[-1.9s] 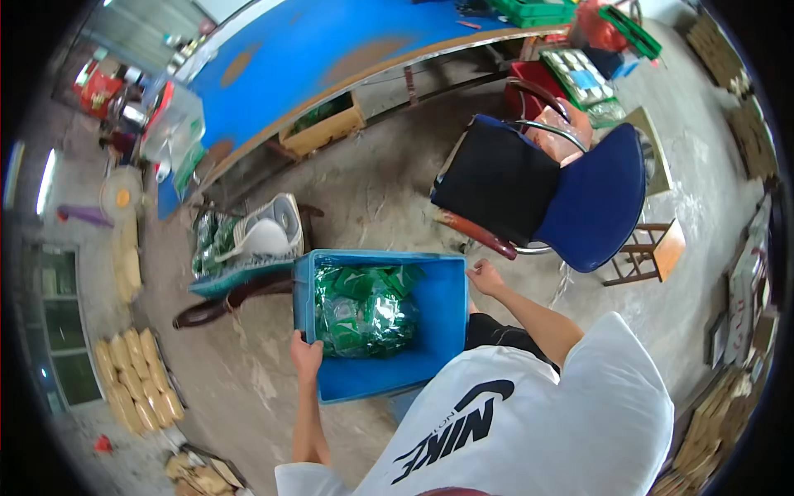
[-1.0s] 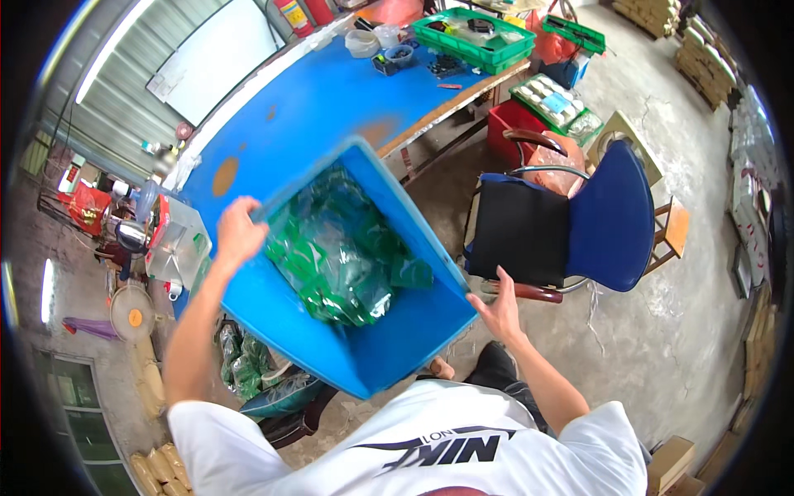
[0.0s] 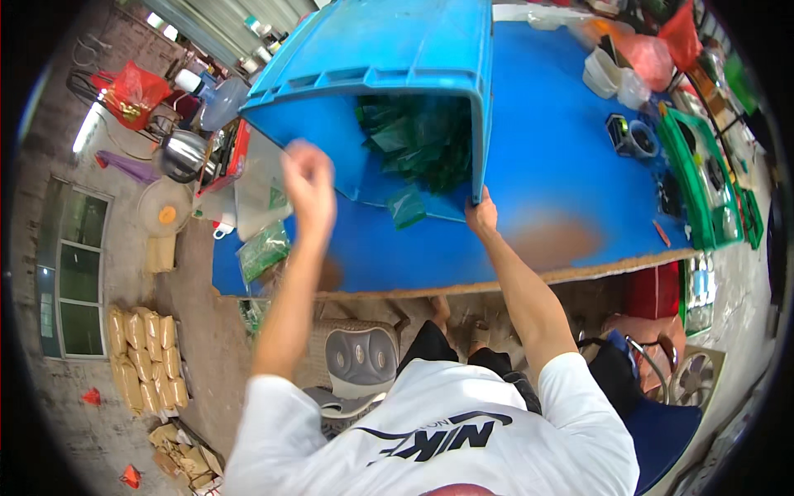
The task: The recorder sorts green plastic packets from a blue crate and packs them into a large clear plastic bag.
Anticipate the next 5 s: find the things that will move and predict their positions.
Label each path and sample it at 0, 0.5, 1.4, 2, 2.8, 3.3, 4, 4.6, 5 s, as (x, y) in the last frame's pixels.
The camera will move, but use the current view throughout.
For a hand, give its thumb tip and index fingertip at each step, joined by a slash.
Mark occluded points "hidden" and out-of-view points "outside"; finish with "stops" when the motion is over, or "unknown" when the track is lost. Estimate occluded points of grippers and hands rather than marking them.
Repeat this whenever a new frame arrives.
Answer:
blue plastic crate: (385, 112) (410, 91) (388, 69) stops
pile of green plastic packets: (419, 140) (409, 99) (419, 95) (419, 95) (415, 101) (429, 119) (410, 144) (353, 192) (377, 198)
green and clear plastic packet: (406, 207) (392, 166) (379, 185) (520, 221) (473, 227) stops
left hand: (326, 156)/(313, 146) (387, 167)/(368, 182) (375, 190)/(377, 184) (410, 174)/(422, 179) (414, 124)/(429, 108) (397, 125)/(411, 108) (377, 144)/(389, 129) (316, 187)/(342, 170) (352, 202)/(360, 217)
right hand: (467, 193)/(477, 188) (456, 140)/(463, 139) (377, 164)/(394, 148) (522, 218)/(533, 217) (393, 56)/(400, 39) (388, 73)/(397, 67) (390, 114)/(403, 108) (340, 166)/(342, 184) (412, 129)/(418, 125)

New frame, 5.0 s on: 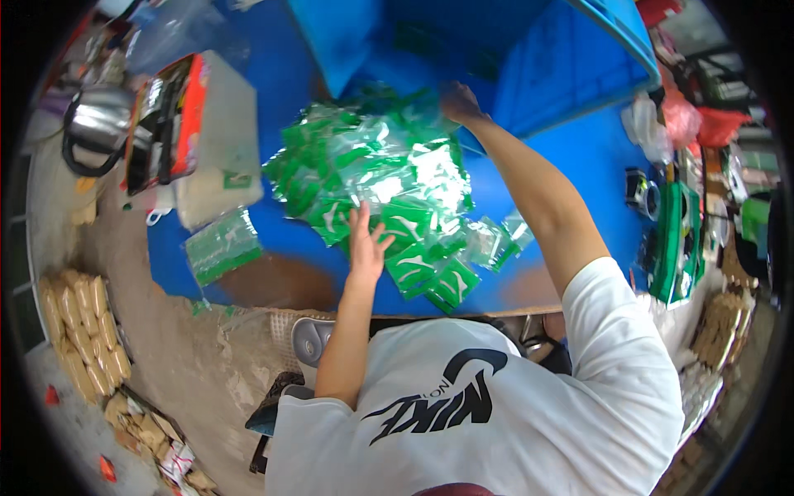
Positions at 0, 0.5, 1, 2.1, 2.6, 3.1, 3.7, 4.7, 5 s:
few green and clear plastic packets: (474, 58) (474, 58) hidden (517, 225) (540, 341) (463, 336) hidden hidden hidden
left hand: (360, 207)/(354, 209) (361, 217)/(346, 209) (350, 76)/(350, 69) (298, 219)/(301, 224) (265, 210)/(257, 222) (346, 269)/(339, 261) (328, 330)/(325, 328) (361, 369)/(360, 364) (332, 355)/(335, 346)
right hand: (431, 100)/(437, 95) (431, 95)/(441, 91) (406, 91)/(415, 74) (522, 225)/(532, 225) (538, 343)/(534, 342) (454, 336)/(452, 336) (422, 276)/(426, 270) (402, 394)/(379, 395) (403, 367)/(384, 379)

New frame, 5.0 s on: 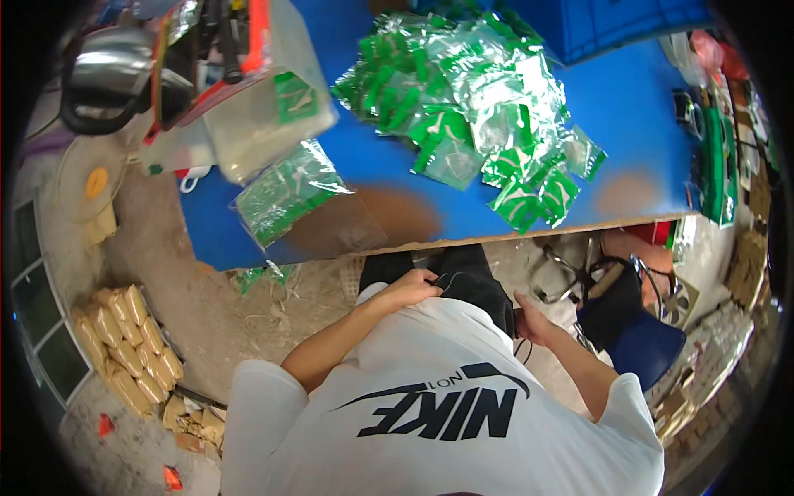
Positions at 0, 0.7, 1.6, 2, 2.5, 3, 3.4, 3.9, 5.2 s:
large clear plastic bag with packets: (301, 205) (301, 205) (301, 205) (301, 205) (301, 205) (301, 205) (301, 205) (269, 193) (281, 225)
green and clear plastic packet: (295, 97) (295, 97) (285, 89) (417, 244) (477, 194) (466, 189) (489, 143) hidden hidden
left hand: (441, 293)/(438, 283) (391, 279)/(384, 265) (304, 116)/(292, 107) (406, 278)/(392, 252) unknown
right hand: (512, 293)/(489, 312) (501, 283)/(503, 289) (438, 266)/(435, 256) (421, 261)/(420, 244) (479, 213)/(478, 202) (470, 206)/(472, 201) (501, 145)/(533, 130) (447, 152)/(492, 120) (409, 162)/(440, 121)

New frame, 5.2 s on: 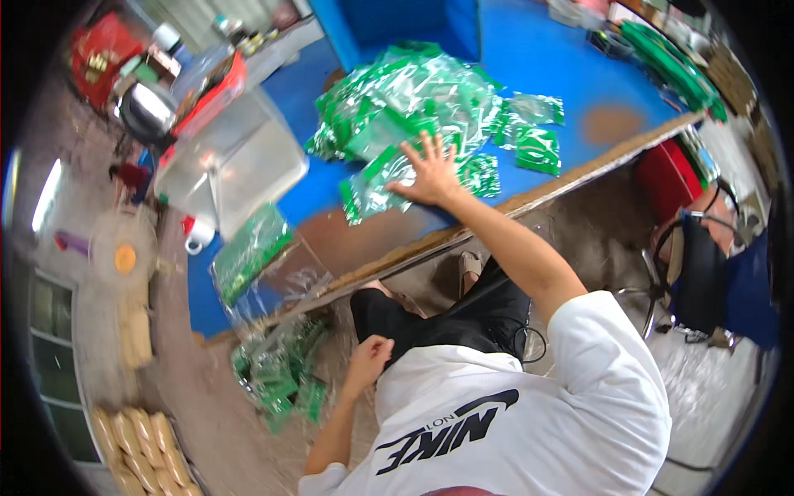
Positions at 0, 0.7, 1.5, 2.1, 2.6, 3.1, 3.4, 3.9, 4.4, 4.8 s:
stack of green plastic packets: hidden (454, 218) (349, 283) (354, 290) (404, 314) (385, 327) (373, 274) (373, 272) (352, 302) (360, 282)
left hand: (390, 342)/(389, 346) (420, 289)/(409, 278) (362, 297)/(360, 291) (371, 305)/(363, 290) (389, 312)/(380, 303) (372, 327)/(363, 311) (390, 302)/(379, 288) (381, 299)/(374, 283) (362, 329)/(365, 309) (369, 300)/(373, 283)
right hand: (390, 187)/(404, 141) (482, 233)/(472, 220) (384, 259)/(372, 242) (383, 274)/(376, 260) (433, 258)/(406, 244) (412, 264)/(400, 246) (391, 182)/(409, 162) (369, 186)/(379, 164) (403, 260)/(389, 249) (402, 264)/(403, 261)

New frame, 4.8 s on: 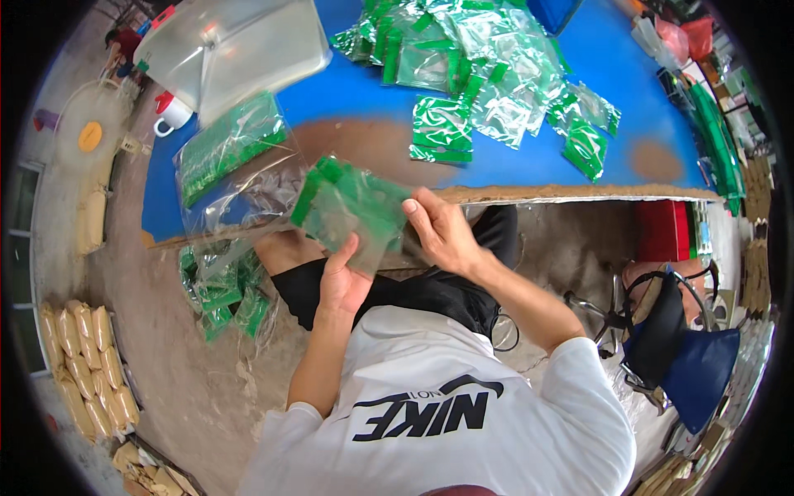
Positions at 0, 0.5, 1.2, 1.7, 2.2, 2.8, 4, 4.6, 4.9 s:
stack of green plastic packets: (347, 213) (344, 265) (381, 200) (370, 210) (375, 210) (466, 257) (380, 201) (369, 220) (338, 223)
left hand: (352, 237)/(358, 217) (362, 270)/(353, 238) (385, 232)/(385, 211) (360, 249)/(370, 219) (378, 246)/(370, 220) (437, 256)/(451, 237) (377, 238)/(379, 214) (363, 257)/(371, 229) (340, 264)/(338, 232)
right hand: (405, 207)/(404, 203) (419, 209)/(415, 203) (441, 178)/(432, 159) (449, 174)/(445, 152) (432, 211)/(414, 193) (491, 230)/(481, 218) (431, 192)/(421, 174) (451, 107)/(484, 80) (406, 168)/(419, 136)

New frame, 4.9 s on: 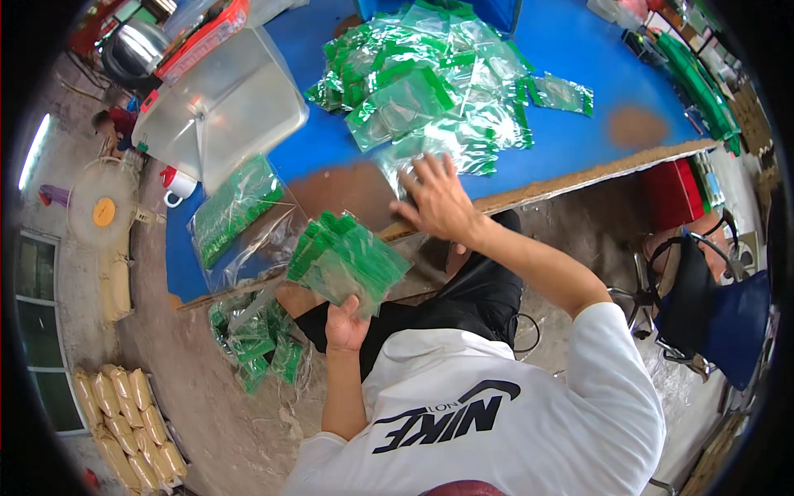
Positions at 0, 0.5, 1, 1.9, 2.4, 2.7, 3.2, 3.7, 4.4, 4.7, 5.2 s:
stack of green plastic packets: (346, 262) (336, 267) (342, 264) (344, 256) (356, 260) (358, 266) (357, 250) (359, 248) (364, 245) (360, 265) (358, 255)
left hand: (354, 298)/(349, 269) (339, 308)/(339, 280) (349, 300)/(346, 271) (344, 297)/(356, 262) (359, 296)/(362, 272) (361, 298)/(359, 272) (360, 291)/(358, 265) (355, 286)/(357, 262) (352, 285)/(360, 262) (352, 302)/(361, 276) (353, 289)/(361, 260)
right hand: (397, 200)/(403, 168) (399, 225)/(409, 197) (381, 182)/(392, 160) (387, 234)/(386, 234) (393, 224)/(402, 218) (367, 193)/(366, 164) (402, 155)/(403, 141) (402, 218)/(393, 200) (403, 211)/(392, 190) (408, 211)/(411, 171) (416, 123)/(433, 105)

